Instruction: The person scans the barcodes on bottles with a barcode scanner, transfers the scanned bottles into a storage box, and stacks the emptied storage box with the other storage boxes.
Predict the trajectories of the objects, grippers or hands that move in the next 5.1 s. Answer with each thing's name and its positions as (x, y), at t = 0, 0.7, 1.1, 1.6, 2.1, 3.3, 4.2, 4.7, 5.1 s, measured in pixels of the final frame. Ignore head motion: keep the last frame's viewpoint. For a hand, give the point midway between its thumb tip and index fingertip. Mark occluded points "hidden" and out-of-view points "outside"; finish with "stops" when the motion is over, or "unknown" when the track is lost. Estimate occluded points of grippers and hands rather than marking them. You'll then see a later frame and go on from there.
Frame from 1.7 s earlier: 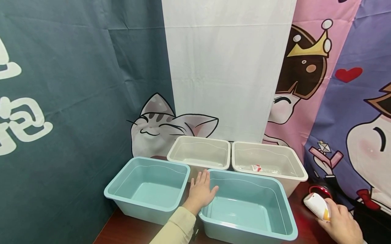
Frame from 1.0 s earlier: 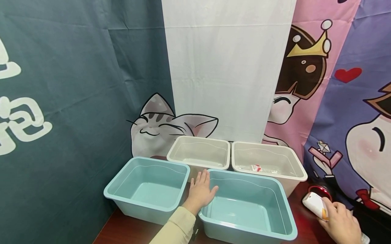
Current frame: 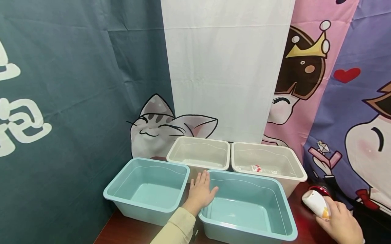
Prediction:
clear bottle with white and yellow label: (323, 210) (326, 200) (325, 195) (326, 192) (326, 185) (298, 163) (267, 155) (251, 151) (236, 150)
right hand: (322, 210) (325, 198) (325, 193) (325, 190) (327, 187) (301, 169) (270, 160) (256, 155) (241, 153)

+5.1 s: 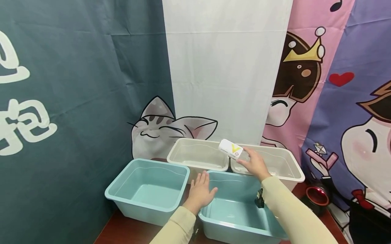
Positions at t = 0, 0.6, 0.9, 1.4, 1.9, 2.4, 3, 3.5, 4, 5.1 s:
clear bottle with white and yellow label: (235, 151) (224, 150) (221, 151) (214, 153) (208, 155) (201, 163) stops
right hand: (240, 154) (231, 154) (227, 154) (220, 155) (215, 157) (219, 151) (229, 150) (243, 151) (263, 155) (283, 184)

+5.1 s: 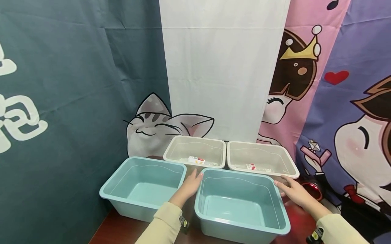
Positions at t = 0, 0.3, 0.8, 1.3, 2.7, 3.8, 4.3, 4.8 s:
light blue plastic storage box: (241, 205) (241, 205) (241, 205) (241, 205) (240, 191) (226, 175) (216, 168) (205, 161)
left hand: (198, 172) (197, 175) (195, 174) (194, 175) (189, 158) (180, 139) (173, 132) (167, 127)
right hand: (279, 180) (281, 181) (286, 185) (285, 187) (286, 166) (275, 150) (267, 144) (256, 139)

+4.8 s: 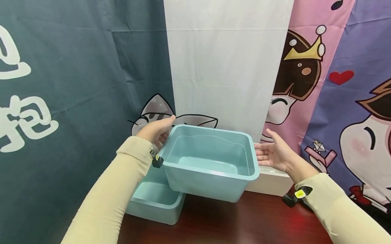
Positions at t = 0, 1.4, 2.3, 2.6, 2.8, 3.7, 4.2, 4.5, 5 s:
light blue plastic storage box: (208, 161) (171, 153) (156, 161) (152, 164) (152, 165) (153, 170) (154, 173) (155, 174) (157, 176)
right hand: (259, 139) (216, 133) (196, 139) (193, 142) (191, 144) (189, 154) (189, 159) (189, 161) (189, 165)

